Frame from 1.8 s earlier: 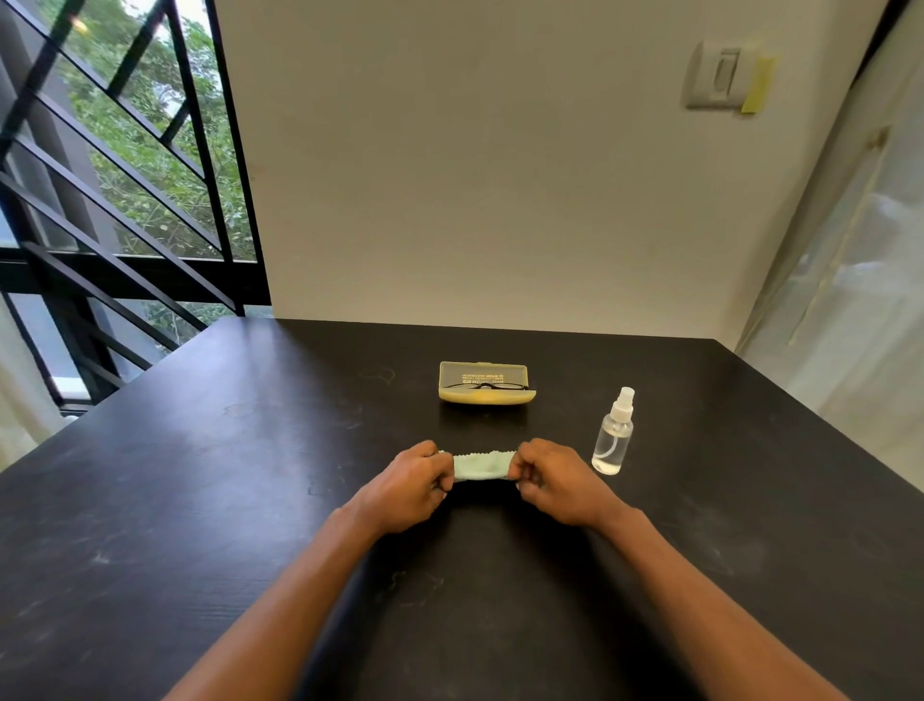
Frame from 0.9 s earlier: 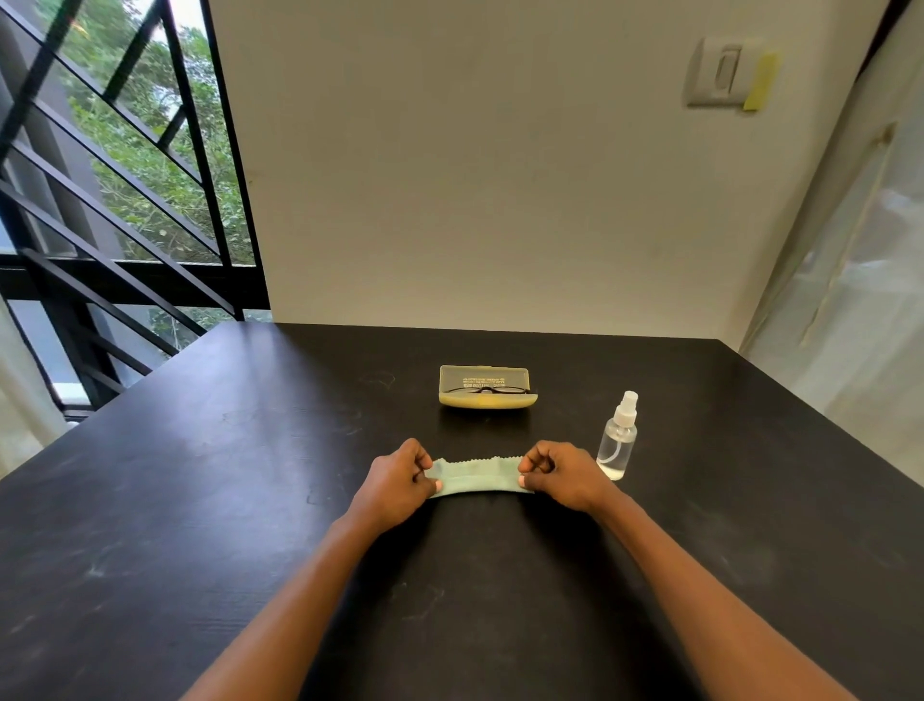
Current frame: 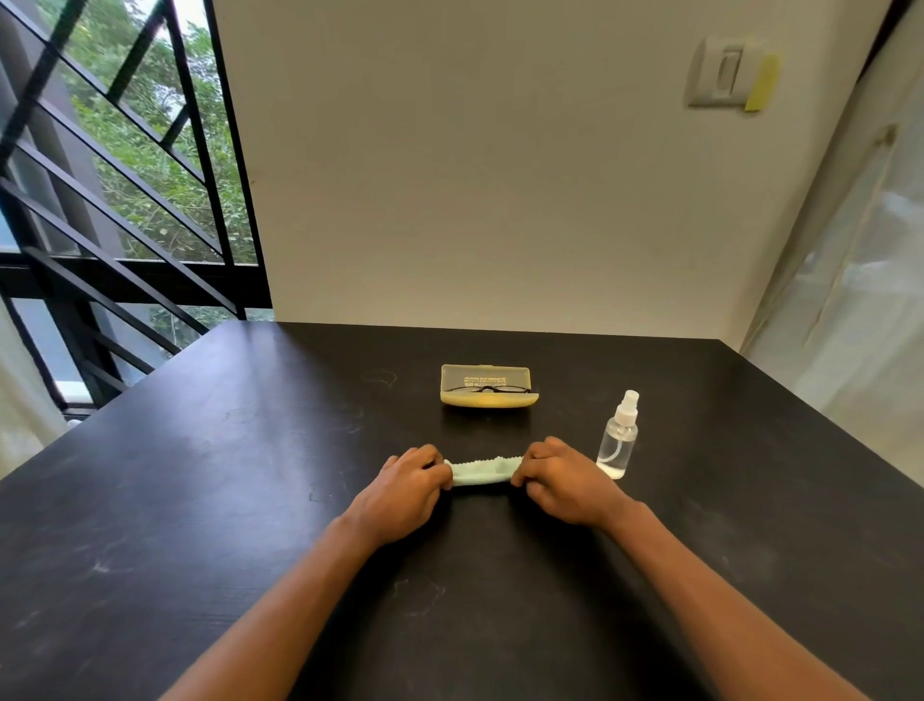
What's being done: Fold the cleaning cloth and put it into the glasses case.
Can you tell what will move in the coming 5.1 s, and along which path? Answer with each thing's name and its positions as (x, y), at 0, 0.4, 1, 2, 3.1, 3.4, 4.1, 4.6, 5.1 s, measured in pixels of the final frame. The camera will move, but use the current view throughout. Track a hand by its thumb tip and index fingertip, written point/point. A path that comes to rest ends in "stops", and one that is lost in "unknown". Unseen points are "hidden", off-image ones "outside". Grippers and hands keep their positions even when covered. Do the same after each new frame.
left hand: (444, 476)/(454, 476) (439, 464)/(445, 459) (433, 455)/(439, 457) (441, 456)/(433, 452) (467, 425)/(473, 430) (471, 447)/(471, 440) (480, 459)/(473, 459) (483, 461)/(461, 458) (489, 436)/(484, 442)
right hand: (521, 479)/(506, 475) (522, 470)/(514, 457) (520, 457)/(516, 456) (534, 481)/(525, 447) (498, 445)/(495, 435) (504, 447)/(504, 435) (502, 463)/(510, 452) (503, 463)/(509, 456) (493, 432)/(497, 448)

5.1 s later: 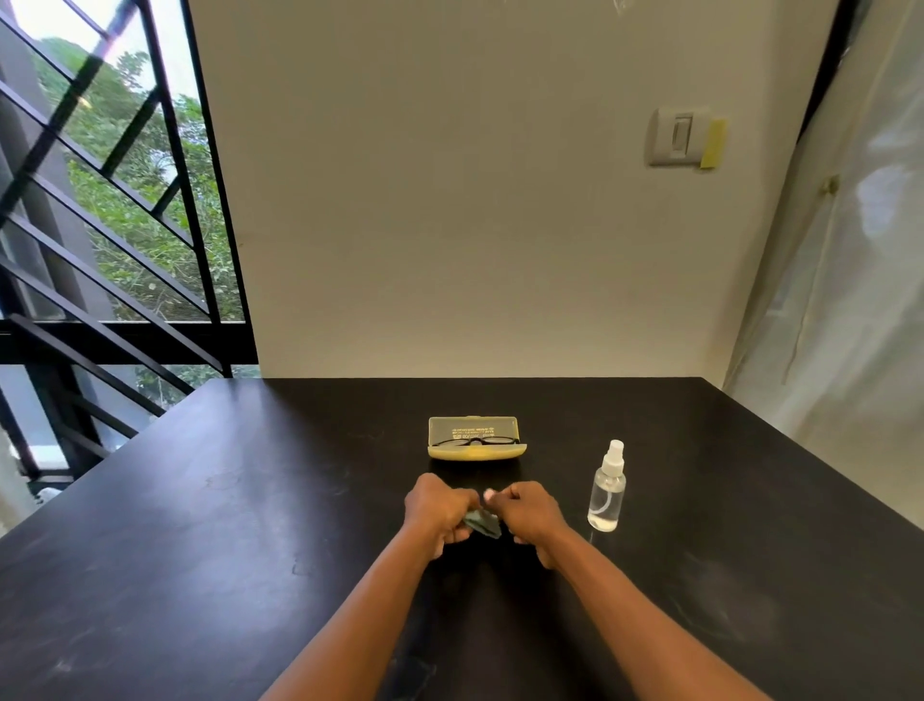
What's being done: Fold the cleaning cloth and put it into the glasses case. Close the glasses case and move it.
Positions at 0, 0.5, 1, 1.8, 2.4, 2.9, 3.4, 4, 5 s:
light green cleaning cloth: (484, 522) (471, 482) (465, 435) (475, 434) (477, 448) (477, 448) (474, 450) hidden hidden
left hand: (477, 493)/(473, 500) (458, 462)/(455, 462) (452, 431)/(453, 425) (460, 425)/(462, 424) (461, 441)/(459, 440) (446, 435)/(447, 434) (423, 462)/(429, 459) (419, 460)/(427, 457) (458, 473)/(465, 466)
right hand: (482, 489)/(486, 505) (464, 463)/(459, 461) (476, 431)/(475, 424) (488, 428)/(485, 428) (489, 430)/(490, 431) (502, 414)/(496, 408) (505, 411)/(496, 407) (481, 468)/(484, 435) (481, 466)/(476, 436)

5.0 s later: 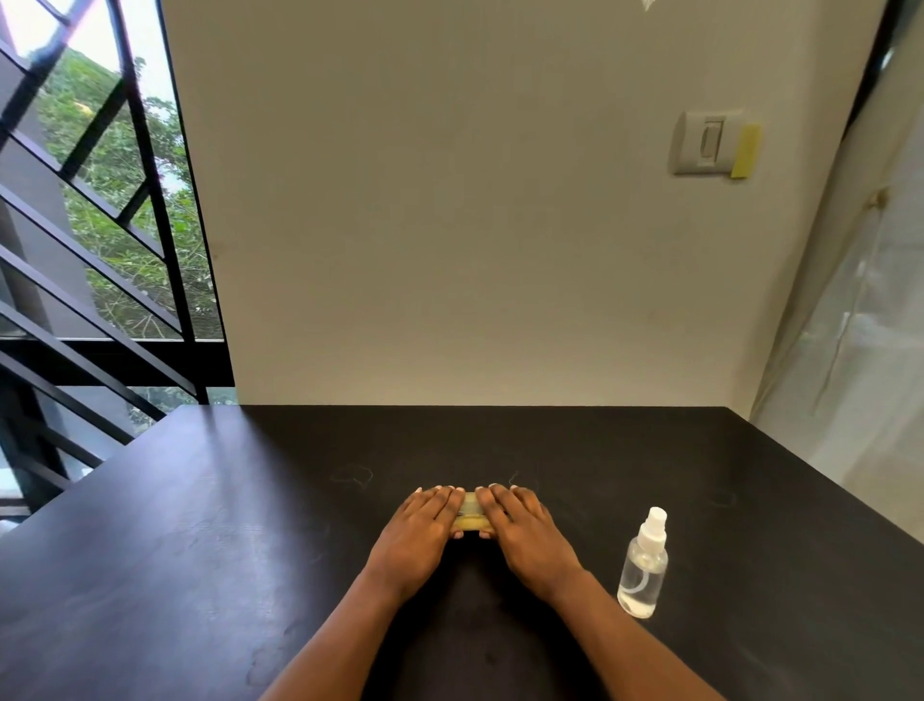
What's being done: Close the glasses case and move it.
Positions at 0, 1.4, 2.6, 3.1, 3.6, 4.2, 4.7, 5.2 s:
yellow glasses case: (471, 512) (471, 523) (480, 609) (483, 611) (492, 624) stops
small clear spray bottle: (644, 565) (644, 565) (644, 565) (644, 565) (644, 565) (644, 565) (625, 554) (576, 547)
left hand: (459, 536)/(467, 523) (431, 513)/(410, 495) (422, 582)/(410, 573) (418, 578)/(405, 571) (409, 543)/(414, 552) (619, 567)/(612, 539) (618, 562)/(612, 540) (564, 551)/(562, 537)
right hand: (488, 529)/(480, 485) (511, 505)/(528, 489) (549, 573)/(541, 559) (554, 578)/(550, 558) (585, 576)/(576, 589) (678, 569)/(680, 549) (646, 555)/(643, 535) (592, 550)/(588, 531)

